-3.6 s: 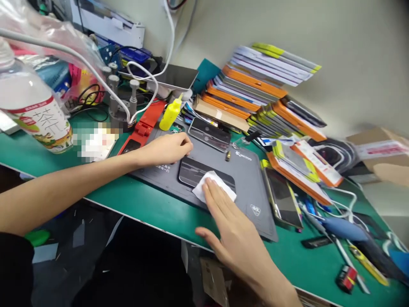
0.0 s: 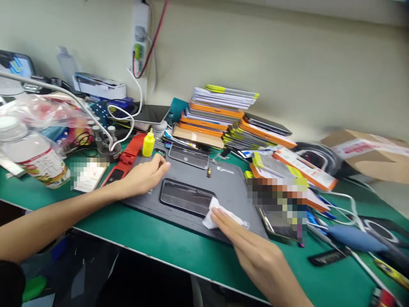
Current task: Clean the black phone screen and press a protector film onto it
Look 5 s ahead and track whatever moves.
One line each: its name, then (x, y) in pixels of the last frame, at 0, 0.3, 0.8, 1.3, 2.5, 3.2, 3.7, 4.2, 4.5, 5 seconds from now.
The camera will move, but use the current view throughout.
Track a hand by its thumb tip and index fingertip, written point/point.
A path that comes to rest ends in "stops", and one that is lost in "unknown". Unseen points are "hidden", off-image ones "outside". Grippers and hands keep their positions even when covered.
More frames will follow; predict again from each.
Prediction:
white cleaning wipe: (219, 215) (221, 224) (243, 218) (227, 211) (233, 190) (206, 204) (215, 213) (211, 204) (207, 209) (201, 203)
left hand: (170, 163)/(163, 169) (169, 165)/(163, 170) (169, 165)/(165, 170) (169, 164)/(165, 170) (170, 166)/(165, 177) stops
right hand: (230, 234)/(211, 214) (229, 231)/(220, 211) (245, 208)/(244, 213) (243, 198)/(232, 205) (225, 187)/(227, 189) (225, 213)/(218, 198) (204, 238)/(209, 206) (200, 233)/(205, 199) (195, 236)/(200, 200) (192, 231)/(194, 197)

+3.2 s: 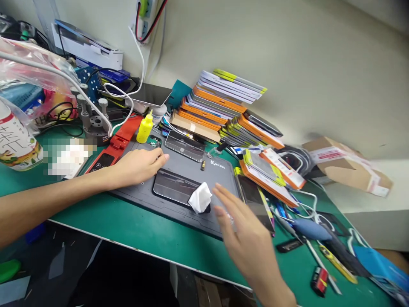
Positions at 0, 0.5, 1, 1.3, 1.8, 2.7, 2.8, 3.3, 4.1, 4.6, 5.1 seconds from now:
white cleaning wipe: (200, 198) (207, 207) (204, 199) (201, 203) (195, 197) (185, 186) (181, 177) (170, 177) (164, 170) (157, 190) (253, 170)
left hand: (167, 157)/(158, 168) (168, 157)/(157, 169) (168, 157)/(157, 167) (168, 158)/(157, 167) (168, 157)/(157, 168) (169, 155)/(157, 176) (171, 155)/(157, 176) (170, 149)/(157, 170) (169, 149)/(155, 169) (169, 146)/(150, 161) (174, 168)/(168, 155)
right hand: (219, 209)/(212, 193) (193, 231)/(204, 201) (190, 226)/(201, 193) (185, 229)/(195, 194) (182, 224)/(190, 191) (175, 216)/(177, 182) (173, 208)/(176, 176) (160, 213)/(167, 177) (144, 202)/(155, 172) (157, 208)/(149, 199) (250, 165)/(240, 171)

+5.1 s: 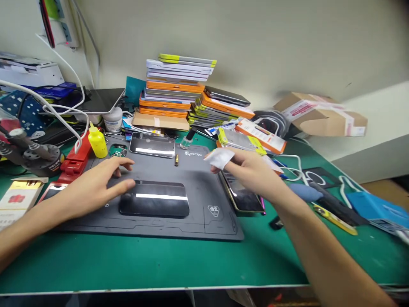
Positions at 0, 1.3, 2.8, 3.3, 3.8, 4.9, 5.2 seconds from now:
white cleaning wipe: (219, 158) (202, 166) stops
clear glass screen protector: (152, 145) (152, 145) (159, 195) (154, 199) (156, 197) stops
black protector sheet: (154, 199) (174, 191) (273, 165) stops
left hand: (134, 184)/(132, 167) (147, 203)/(163, 174) (156, 211)/(156, 185) (142, 208)/(149, 186) (148, 204)/(151, 185) (151, 207)/(152, 186) (153, 205)/(153, 186)
right hand: (213, 155)/(208, 162) (188, 207)/(190, 165) (200, 191)/(188, 183) (190, 203)/(179, 201) (201, 215)/(182, 207) (199, 224)/(183, 208) (201, 225)/(183, 207)

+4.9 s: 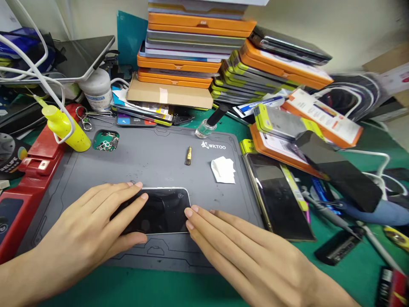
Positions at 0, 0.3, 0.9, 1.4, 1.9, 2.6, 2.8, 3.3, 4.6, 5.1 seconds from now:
white cleaning wipe: (223, 170) (223, 170) (223, 170) (223, 170) (223, 170) (221, 165) (220, 170) (178, 236) (162, 226) (146, 215)
clear glass screen protector: (153, 210) (154, 210) (155, 210) (155, 211) (156, 209) (138, 163) (144, 151) stops
left hand: (142, 235)/(146, 201) (145, 233)/(146, 201) (145, 232)/(146, 201) (145, 233)/(146, 201) (142, 234)/(145, 201) (140, 130)/(139, 146) (144, 120)/(143, 138) (125, 240)/(116, 183) (124, 238)/(120, 189) (104, 209)/(113, 196)
right hand: (212, 262)/(189, 231) (215, 266)/(189, 232) (217, 265)/(186, 235) (217, 264)/(188, 234) (220, 261)/(189, 232) (229, 174)/(216, 164) (231, 177)/(219, 177) (196, 253)/(172, 242) outside/(147, 232) (134, 291)/(129, 223)

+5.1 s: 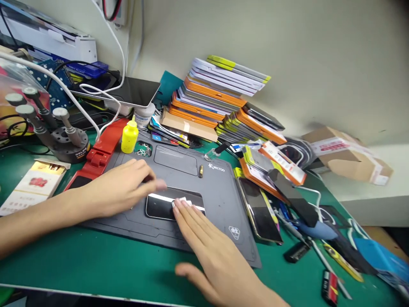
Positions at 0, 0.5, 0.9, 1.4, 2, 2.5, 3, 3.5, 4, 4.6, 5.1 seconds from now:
white cleaning wipe: (181, 203) (168, 186) (164, 189) (154, 181) (163, 200) (201, 196) (208, 209) (207, 230) (169, 212) (156, 204) (169, 189)
left hand: (167, 187)/(151, 187) (156, 160)/(144, 182) (155, 163)/(144, 185) (156, 162)/(144, 182) (160, 161)/(142, 183) (154, 170)/(138, 185) (156, 170)/(138, 182) (150, 175)/(137, 185) (150, 177)/(140, 186) (146, 172)/(137, 180) (148, 176)/(136, 183)
right hand: (169, 262)/(172, 205) (158, 241)/(159, 193) (152, 243)/(153, 196) (140, 238)/(144, 192) (149, 259)/(153, 202) (198, 238)/(201, 204) (192, 248)/(195, 210) (200, 251)/(216, 221) (161, 245)/(162, 208) (142, 249)/(144, 204) (157, 236)/(159, 195)

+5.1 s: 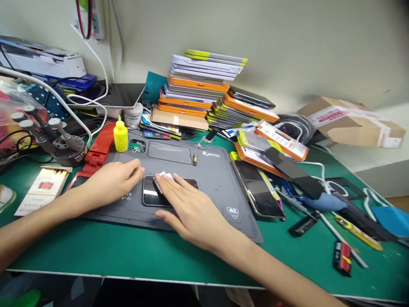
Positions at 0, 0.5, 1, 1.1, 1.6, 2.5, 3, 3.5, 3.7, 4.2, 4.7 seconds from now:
white cleaning wipe: (164, 180) (179, 191) (194, 198) (192, 181) (196, 198) (211, 190) (219, 180) stops
clear glass screen protector: (170, 153) (170, 153) (170, 153) (170, 153) (170, 153) (170, 153) (170, 153) (169, 154) (169, 154) (225, 150) (212, 156)
left hand: (144, 171)/(133, 178) (145, 172)/(132, 180) (147, 173)/(134, 180) (146, 173)/(134, 180) (150, 171)/(137, 178) (144, 169)/(138, 175) (166, 161)/(169, 135) (163, 161)/(168, 139) (161, 162)/(169, 139) (173, 167)/(233, 153) (179, 171)/(231, 171)
right hand: (155, 222)/(155, 186) (172, 234)/(175, 186) (192, 227)/(198, 187) (195, 211)/(200, 177) (216, 215)/(194, 197) (226, 186)/(209, 182) (239, 176)/(224, 170) (240, 173)/(228, 163) (238, 174)/(227, 163) (298, 161)/(216, 160) (264, 160)/(221, 161)

